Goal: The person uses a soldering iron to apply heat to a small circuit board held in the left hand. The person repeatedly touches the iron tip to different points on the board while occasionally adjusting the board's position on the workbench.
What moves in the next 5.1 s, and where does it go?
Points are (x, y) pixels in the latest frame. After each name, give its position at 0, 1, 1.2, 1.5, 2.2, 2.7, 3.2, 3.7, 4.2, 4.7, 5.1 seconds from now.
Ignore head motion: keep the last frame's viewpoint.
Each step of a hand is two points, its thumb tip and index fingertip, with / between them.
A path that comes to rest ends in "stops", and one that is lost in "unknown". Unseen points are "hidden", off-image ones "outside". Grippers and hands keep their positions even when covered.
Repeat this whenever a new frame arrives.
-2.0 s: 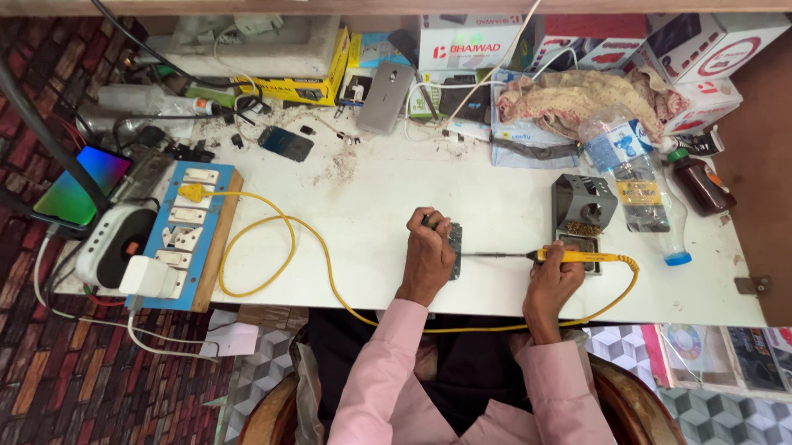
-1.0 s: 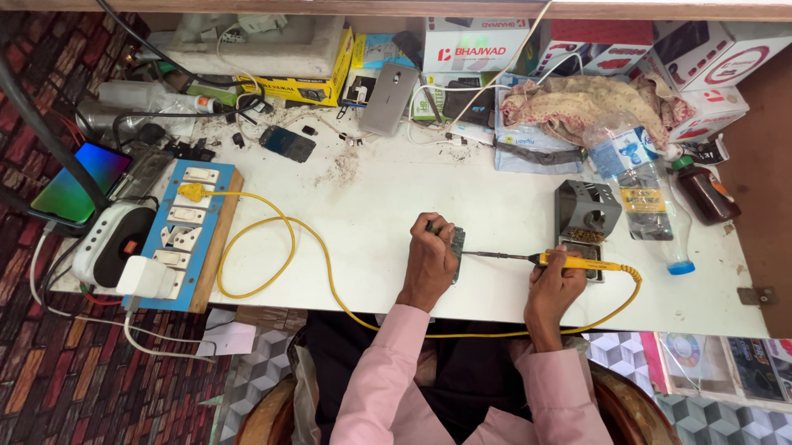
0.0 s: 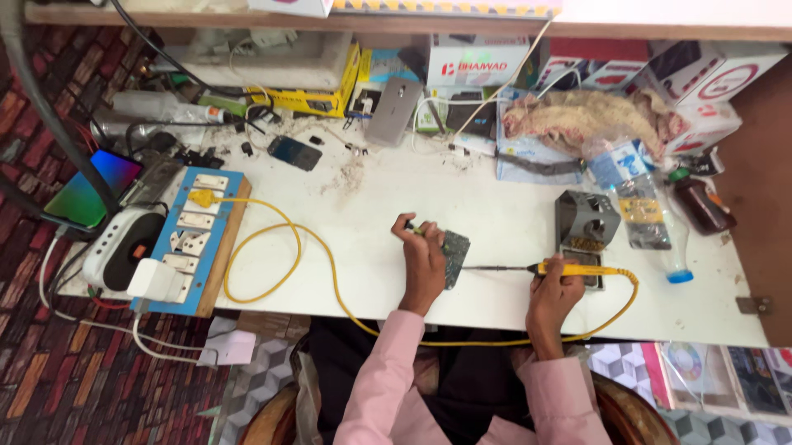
green and black precision screwdriver: (418, 230) (424, 219) (428, 218) (427, 220) (429, 230) (430, 232) (425, 233) (430, 233) (427, 235) (430, 237) (434, 236)
left hand: (432, 224)/(419, 217) (424, 209)/(411, 201) (429, 206)/(418, 199) (428, 205)/(418, 200) (439, 223)/(431, 215) (443, 233)/(437, 220) (438, 227)/(430, 219) (440, 231)/(432, 221) (439, 232)/(431, 219) (443, 234)/(434, 220) (447, 234)/(439, 219)
right hand: (558, 252)/(547, 266) (550, 256)/(542, 271) (548, 256)/(540, 270) (550, 256)/(541, 270) (552, 256)/(543, 271) (550, 256)/(542, 269) (552, 260)/(544, 274) (548, 260)/(539, 273) (539, 262)/(529, 269) stops

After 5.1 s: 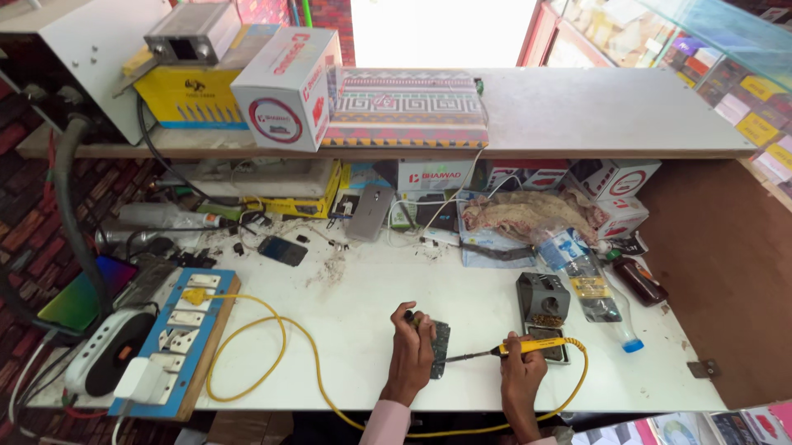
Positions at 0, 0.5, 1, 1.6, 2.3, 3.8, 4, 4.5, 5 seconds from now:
green and black precision screwdriver: (415, 320) (411, 320) (401, 322) (401, 321) (419, 316) (413, 318) (407, 316) (401, 313) (398, 314)
left hand: (426, 317)/(418, 304) (423, 320)/(412, 305) (412, 316)/(404, 304) (412, 316)/(402, 301) (429, 316)/(420, 300) (423, 319)/(411, 299) (418, 313)/(407, 297) (412, 309)/(404, 297) (407, 309)/(400, 296)

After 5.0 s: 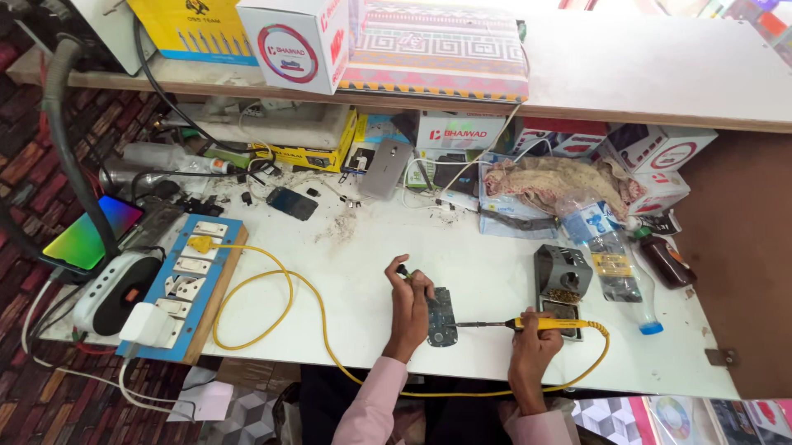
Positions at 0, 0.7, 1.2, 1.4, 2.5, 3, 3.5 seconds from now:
green and black precision screwdriver: (408, 277) (429, 277) (414, 276) (418, 284) (411, 293) (401, 297) (414, 295)
left hand: (418, 272)/(411, 258) (436, 267)/(427, 252) (426, 271)/(416, 257) (428, 278)/(418, 264) (422, 288)/(417, 277) (412, 287)/(410, 279) (426, 284)/(423, 278)

